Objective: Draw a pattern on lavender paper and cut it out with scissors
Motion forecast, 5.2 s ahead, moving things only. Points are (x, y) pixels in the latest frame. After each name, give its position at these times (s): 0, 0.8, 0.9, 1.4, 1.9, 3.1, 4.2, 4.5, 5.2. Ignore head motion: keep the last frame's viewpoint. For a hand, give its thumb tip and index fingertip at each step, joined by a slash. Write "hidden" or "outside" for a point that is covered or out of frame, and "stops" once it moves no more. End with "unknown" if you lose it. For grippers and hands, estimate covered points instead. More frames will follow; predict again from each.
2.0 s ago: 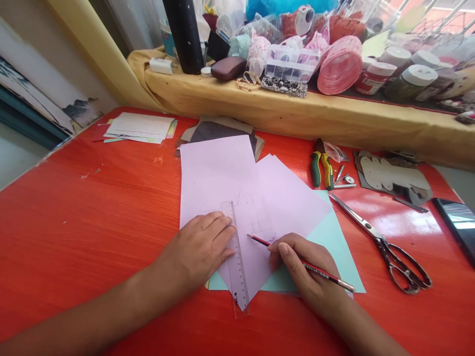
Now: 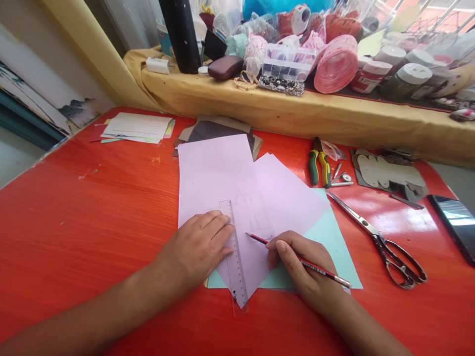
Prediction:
red and black pencil: (298, 259) (309, 251) (312, 248) (300, 256) (298, 256) (298, 257) (314, 245) stops
right hand: (276, 241)/(268, 257) (290, 231)/(278, 243) (294, 228)/(280, 240) (279, 237)/(270, 254) (278, 238)/(269, 254) (278, 239)/(269, 257) (297, 223)/(282, 234) stops

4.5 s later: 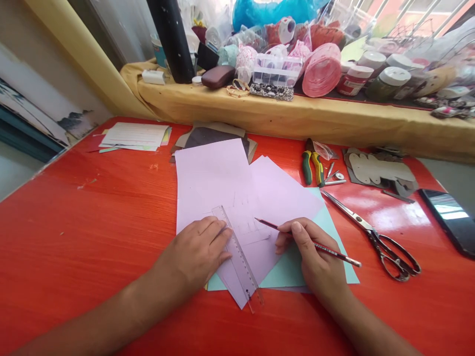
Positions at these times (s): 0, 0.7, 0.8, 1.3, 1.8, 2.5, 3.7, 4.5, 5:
clear plastic ruler: (237, 256) (239, 255) (239, 255) (239, 257) (241, 256) (241, 253) (247, 256) stops
left hand: (231, 246)/(230, 232) (231, 246)/(230, 239) (232, 249)/(232, 242) (230, 248)/(232, 243) (225, 246)/(234, 242) (232, 251)/(236, 241) (223, 252)/(241, 242) stops

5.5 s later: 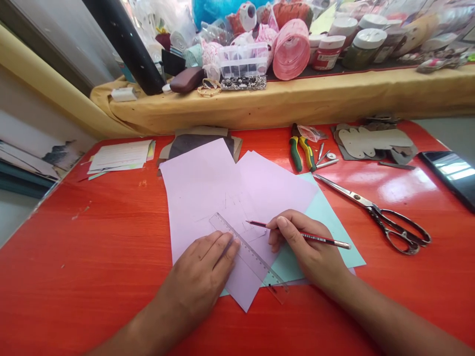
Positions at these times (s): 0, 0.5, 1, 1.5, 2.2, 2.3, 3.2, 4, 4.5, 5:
red and black pencil: (298, 233) (297, 233) (296, 233) (297, 234) (298, 234) (297, 233) (301, 229) (312, 222) stops
right hand: (276, 216)/(268, 232) (276, 216)/(268, 233) (275, 216)/(268, 233) (274, 216)/(267, 234) (275, 216)/(267, 233) (276, 215)/(268, 233) (280, 210)/(272, 228) (293, 200)/(286, 226) (292, 197)/(289, 226) (290, 198)/(287, 227)

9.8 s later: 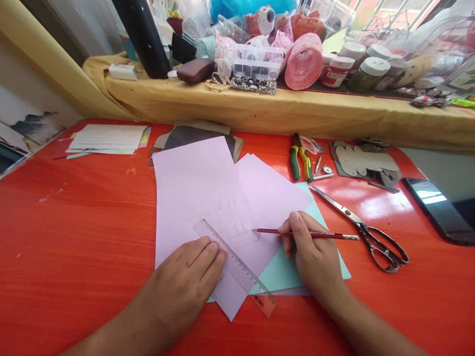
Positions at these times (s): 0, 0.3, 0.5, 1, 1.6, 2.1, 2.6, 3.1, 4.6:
clear plastic ruler: (233, 266) (233, 266) (233, 266) (233, 266) (240, 268) (243, 267) stops
left hand: (204, 268)/(225, 253) (204, 269)/(225, 252) (204, 267)/(226, 252) (204, 267)/(225, 253) (228, 271)/(237, 247) (236, 271)/(252, 247) (233, 269)/(253, 247) (234, 268)/(253, 246) (237, 269)/(254, 246)

